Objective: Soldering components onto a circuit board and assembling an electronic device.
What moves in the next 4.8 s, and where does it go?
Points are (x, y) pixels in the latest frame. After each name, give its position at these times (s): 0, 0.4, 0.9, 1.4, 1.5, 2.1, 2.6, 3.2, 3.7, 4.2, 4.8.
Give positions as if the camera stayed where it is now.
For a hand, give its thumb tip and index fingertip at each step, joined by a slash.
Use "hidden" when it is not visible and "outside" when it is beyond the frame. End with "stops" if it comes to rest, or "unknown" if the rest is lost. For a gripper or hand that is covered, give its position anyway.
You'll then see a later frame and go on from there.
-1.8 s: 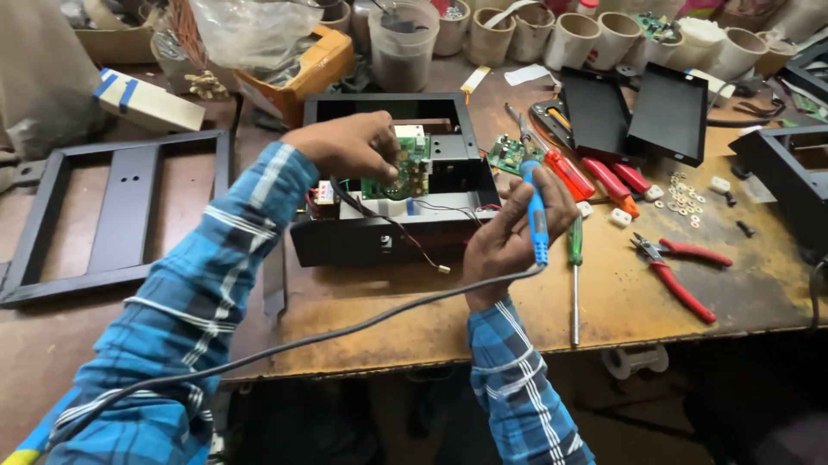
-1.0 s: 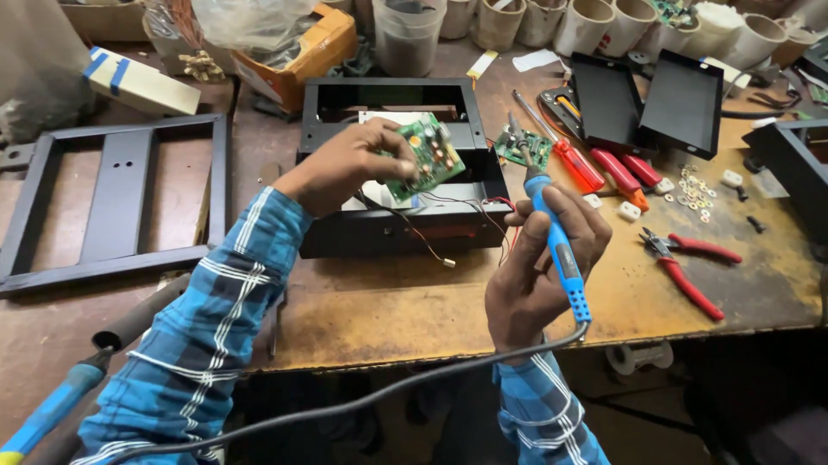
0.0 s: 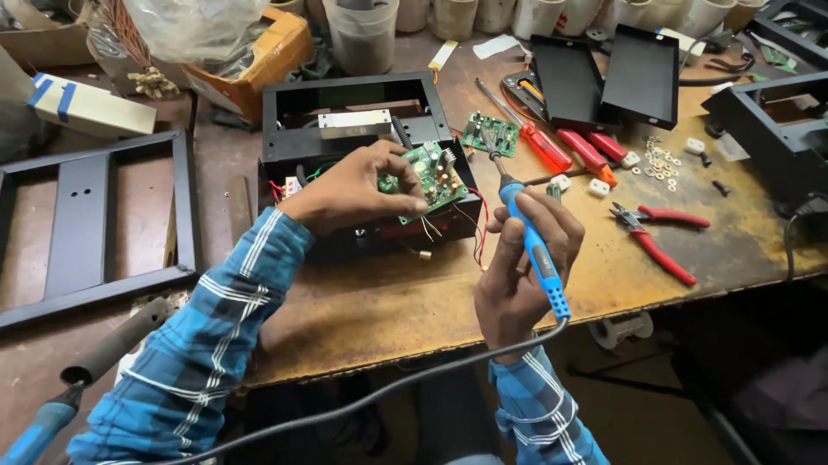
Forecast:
blue soldering iron: (527, 232) (533, 236) (491, 219) (477, 211) (479, 208) (484, 186) (476, 165) (467, 161) (463, 138) (459, 126) (524, 206)
green circuit board with capacitors: (427, 180) (421, 183) (423, 185) (414, 113) (431, 112) (430, 119) (426, 111) (426, 111) (426, 111) (426, 111) (419, 120)
black sleeved cable with thin leads: (401, 133) (401, 133) (401, 133) (425, 169) (423, 164) (421, 154) (436, 155) (429, 153) (429, 138) (424, 139) (414, 152)
left hand: (418, 209)/(414, 196) (405, 194)/(413, 178) (405, 196)/(414, 182) (406, 126)/(408, 105) (420, 107)/(422, 82) (421, 125)/(435, 98) (430, 173)/(447, 154) (417, 138)/(425, 140) (414, 118)/(421, 126) (420, 132)/(425, 127) (411, 128)/(410, 125)
right hand: (512, 223)/(525, 197) (517, 228)/(528, 202) (432, 236)/(457, 204) (442, 224)/(444, 212) (443, 222)/(445, 210) (450, 203)/(450, 192) (441, 165)/(448, 154) (435, 150)/(442, 135) (434, 135)/(442, 119) (432, 125)/(440, 110) (495, 183)/(519, 162)

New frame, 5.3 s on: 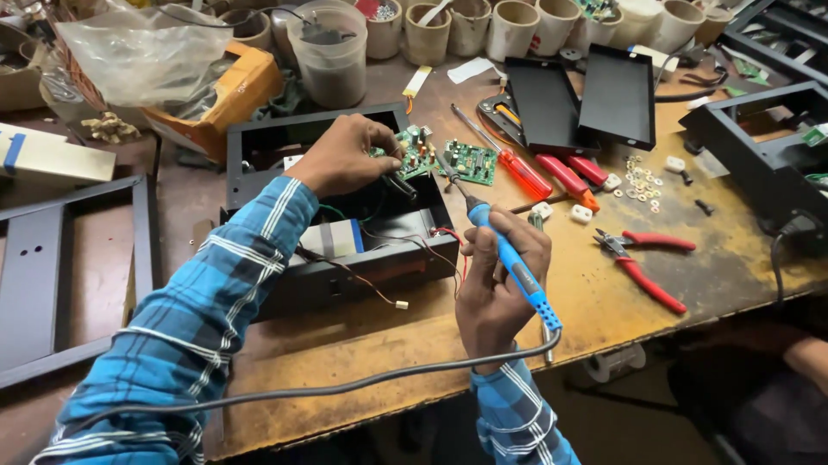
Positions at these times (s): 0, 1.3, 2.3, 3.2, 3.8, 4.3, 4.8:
blue soldering iron: (501, 245) (491, 252) stops
right hand: (480, 232)/(496, 218) (484, 236)/(487, 229) (478, 239)/(479, 235) (477, 238)/(479, 232) stops

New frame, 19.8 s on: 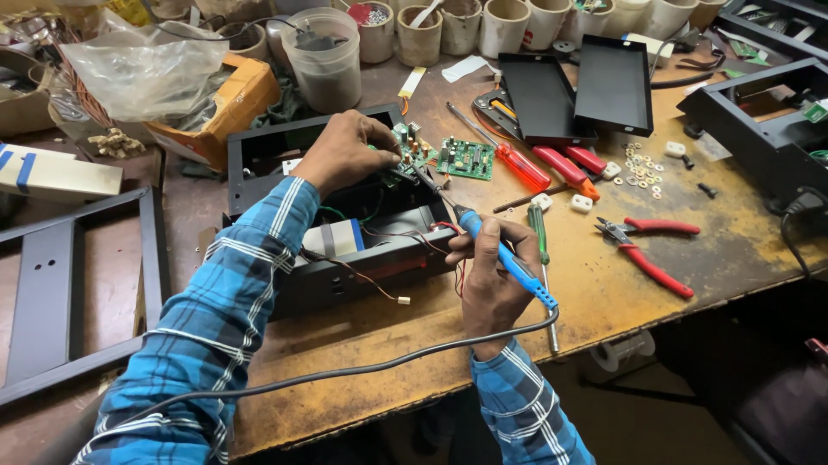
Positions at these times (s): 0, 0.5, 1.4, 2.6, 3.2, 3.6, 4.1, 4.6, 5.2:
right hand: (490, 223)/(485, 222) (489, 221)/(484, 222) (491, 217)/(484, 221) (495, 214)/(487, 219) (496, 213)/(487, 219) (502, 212)/(493, 216) stops

